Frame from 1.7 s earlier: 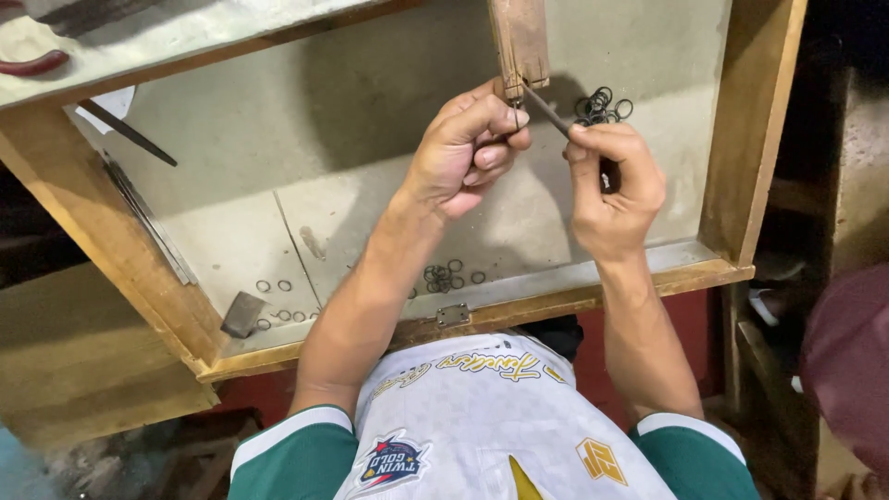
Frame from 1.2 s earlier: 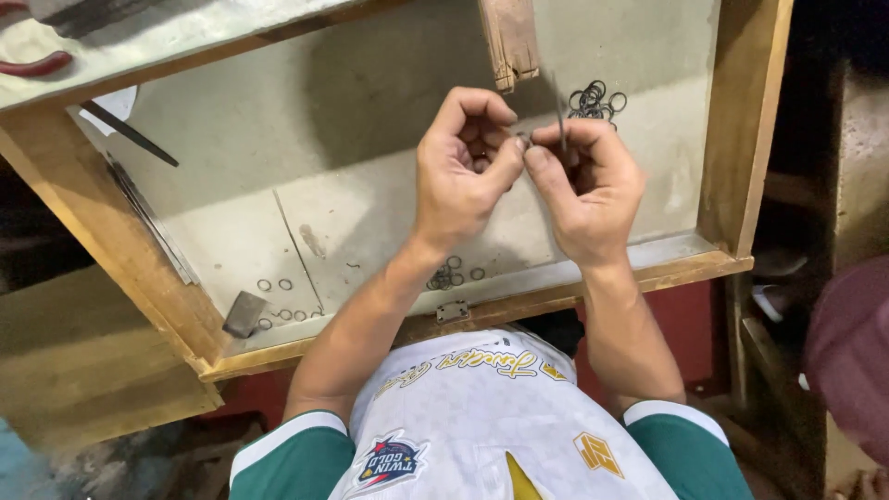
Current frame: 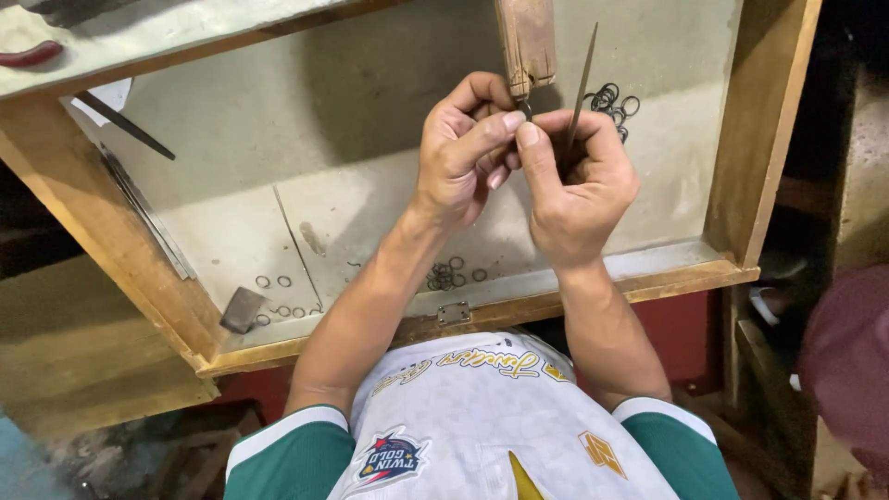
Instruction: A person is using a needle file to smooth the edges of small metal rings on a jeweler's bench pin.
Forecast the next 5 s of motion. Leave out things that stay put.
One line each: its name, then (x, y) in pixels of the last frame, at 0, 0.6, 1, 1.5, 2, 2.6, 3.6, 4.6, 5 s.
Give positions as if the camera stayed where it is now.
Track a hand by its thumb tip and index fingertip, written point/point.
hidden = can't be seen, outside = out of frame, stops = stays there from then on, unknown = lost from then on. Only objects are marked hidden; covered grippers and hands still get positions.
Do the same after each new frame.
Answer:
steel needle file: (578, 103) (575, 110) (565, 123) (541, 108) (540, 84) (552, 126) (534, 100) (520, 97) (544, 110)
right hand: (530, 127)/(541, 128) (529, 129)/(540, 130) (575, 159)/(576, 114) (568, 131)/(565, 126) (563, 119)/(565, 110) (577, 149)/(573, 144) (567, 125)/(561, 113) (560, 120)/(558, 112) (566, 129)/(566, 122)

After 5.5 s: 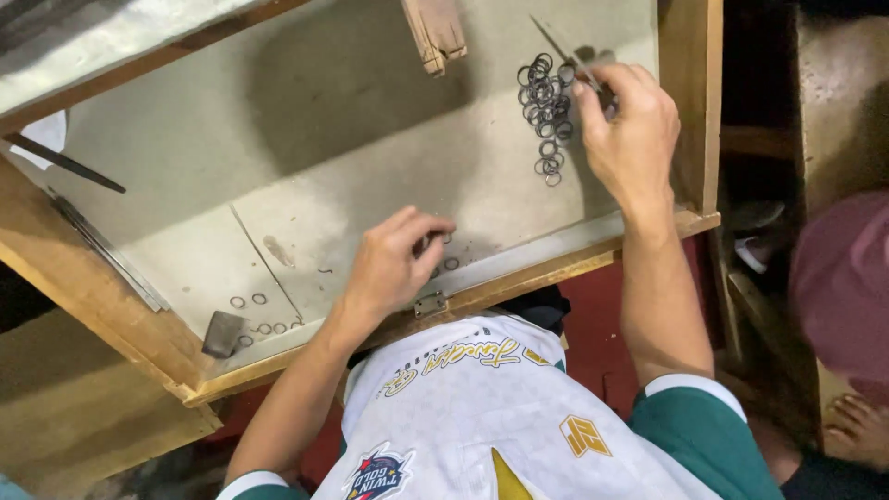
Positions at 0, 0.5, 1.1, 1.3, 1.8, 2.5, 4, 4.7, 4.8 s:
steel needle file: (574, 61) (593, 86) (540, 173) (544, 179) (529, 178) (524, 165) (499, 115) (456, 56) (455, 88)
small dark metal ring: hidden (547, 118) (487, 187) (488, 188) (492, 194) (476, 183) (450, 96) stops
left hand: (437, 237)/(450, 230) (456, 232)/(464, 220) (485, 211)/(478, 203) (489, 213)/(480, 206) (479, 207)/(476, 201) (463, 184)/(455, 175) (447, 98)/(447, 89) (444, 95)/(432, 94) (446, 97)/(439, 95)
right hand: (582, 84)/(584, 73) (548, 115)/(560, 106) (503, 182)/(506, 166) (502, 187)/(507, 169) (499, 189)/(504, 171) (485, 188)/(500, 178) (531, 146)/(534, 109) (497, 109)/(492, 95) (496, 127)/(486, 114)

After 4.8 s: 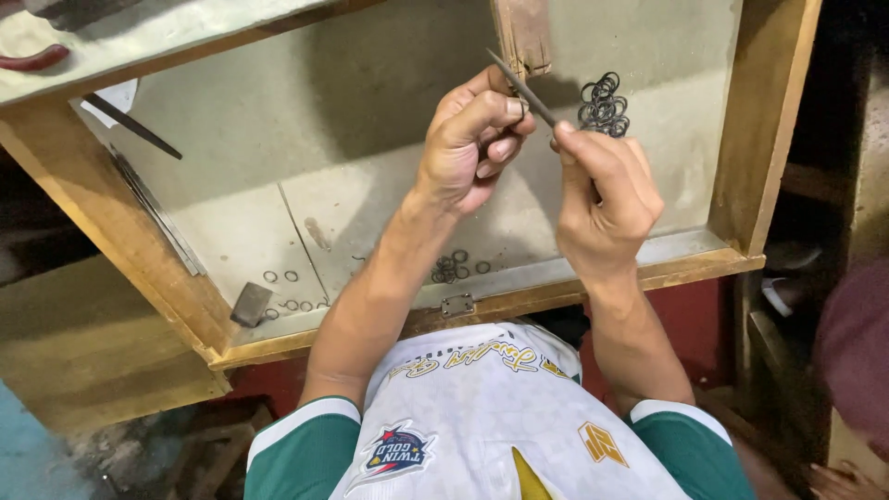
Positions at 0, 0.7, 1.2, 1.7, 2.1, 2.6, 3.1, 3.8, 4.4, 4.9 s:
steel needle file: (533, 101) (499, 53) (488, 60) (513, 80) (515, 85) (561, 132) (491, 53) (579, 120) (544, 92) (547, 133)
small dark metal ring: (522, 107) (523, 104) (521, 106) (526, 108) (526, 108) (523, 101) (523, 102) (518, 98) (534, 149) (523, 156)
left hand: (519, 107)/(512, 104) (516, 106)/(514, 101) (518, 106)/(513, 108) (520, 106)/(514, 106) (520, 106)/(515, 103) (518, 101)/(507, 94) (518, 101)/(501, 99) (517, 100)/(501, 95) (530, 156)/(532, 137) (504, 176)/(493, 147)
right hand: (567, 145)/(561, 131) (542, 105)/(539, 89) (541, 108)/(529, 93) (561, 122)/(548, 112) (560, 128)/(546, 117) (599, 166)/(587, 158) (543, 103)/(537, 88) (630, 138)/(617, 135) (546, 133)/(533, 129) (528, 164)/(528, 154)

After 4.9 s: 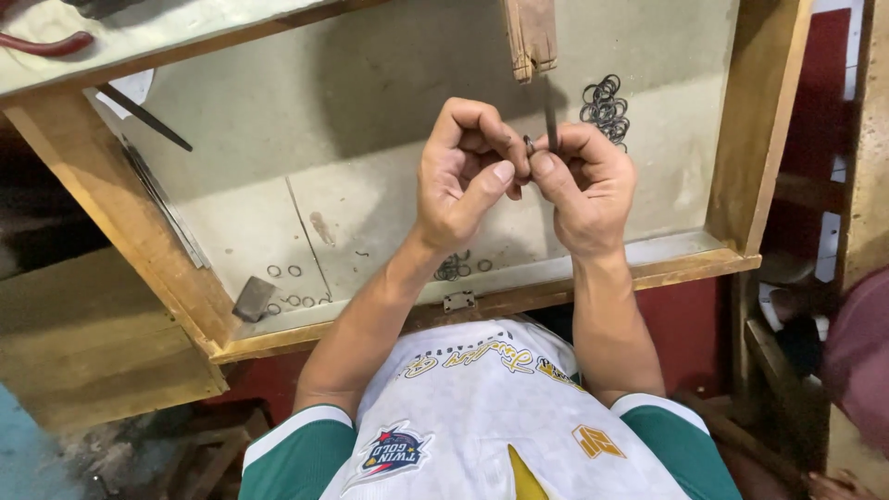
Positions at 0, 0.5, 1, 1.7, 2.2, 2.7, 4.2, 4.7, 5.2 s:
steel needle file: (551, 125) (565, 126) (561, 127) (592, 116) (547, 104) (524, 76) (527, 82) (581, 106) (523, 77)
small dark metal ring: (528, 146) (530, 131) (525, 129) (523, 97) stops
left hand: (510, 163)/(500, 135) (523, 123)/(514, 112) (522, 130)/(517, 118) (522, 95)/(510, 95) (524, 94)/(511, 94) (524, 93)/(509, 96) (524, 95)/(508, 97) (525, 91)/(511, 89) (520, 93)/(521, 91)
right hand: (533, 155)/(532, 146) (529, 141)/(537, 143) (528, 143)/(539, 147) (600, 160)/(610, 115) (574, 134)/(567, 122) (560, 115)/(545, 100) (565, 112)/(554, 95) (610, 138)/(604, 127) (556, 109)/(552, 93)

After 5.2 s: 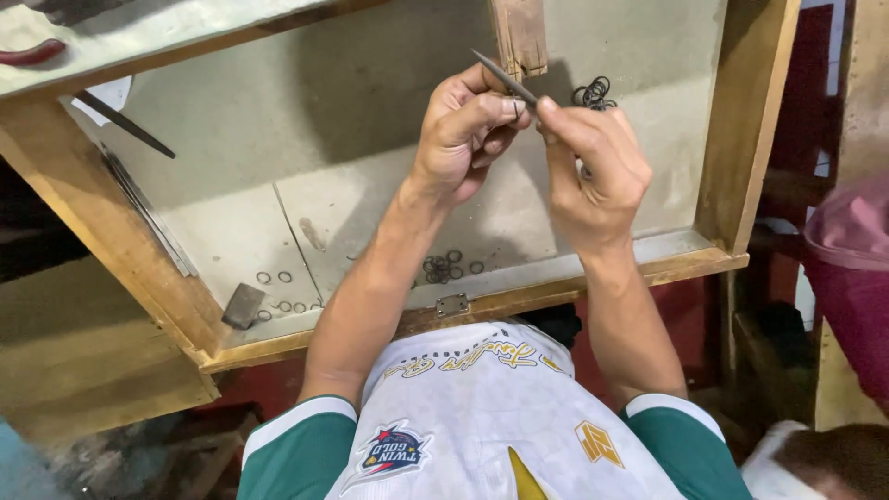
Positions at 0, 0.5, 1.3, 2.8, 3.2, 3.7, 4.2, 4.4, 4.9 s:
steel needle file: (517, 89) (508, 70) (641, 76) (561, 133) (545, 132) (569, 127) (550, 127) (539, 112) (557, 132)
small dark metal ring: hidden hidden hidden (534, 149) (520, 146) (517, 108) stops
left hand: (514, 104)/(515, 101) (515, 105)/(499, 100) (470, 241)/(484, 238) (525, 149)/(524, 141) (516, 146)/(507, 142) (520, 112)/(509, 111) stops
right hand: (550, 120)/(546, 105) (556, 106)/(546, 88) (646, 105)/(644, 98) (539, 152)/(548, 157) (527, 155)/(535, 159) (552, 151)/(557, 153) (576, 158)/(569, 146) (573, 139)/(559, 131) (589, 162)/(579, 152)

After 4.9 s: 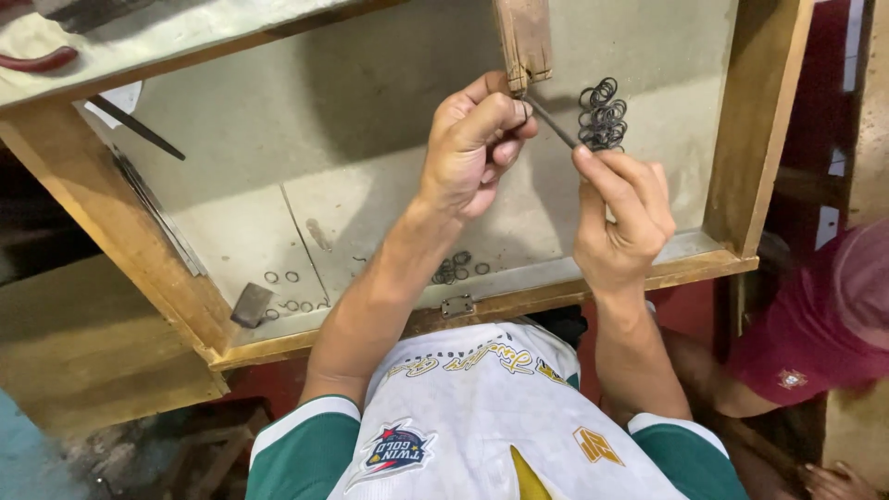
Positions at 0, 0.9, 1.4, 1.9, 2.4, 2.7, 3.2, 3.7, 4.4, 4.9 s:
steel needle file: (560, 133) (560, 127) (537, 112) (532, 102) (577, 120) (513, 89) (588, 117) (580, 123) (529, 98) (535, 106)
right hand: (592, 163)/(582, 154) (586, 158)/(579, 148) (573, 149)/(554, 140) (567, 135)/(552, 127) (619, 153)/(605, 142) (569, 119)/(542, 107) (620, 152)/(613, 140) (615, 143)/(606, 138) (557, 129)/(552, 121) (563, 136)/(557, 131)

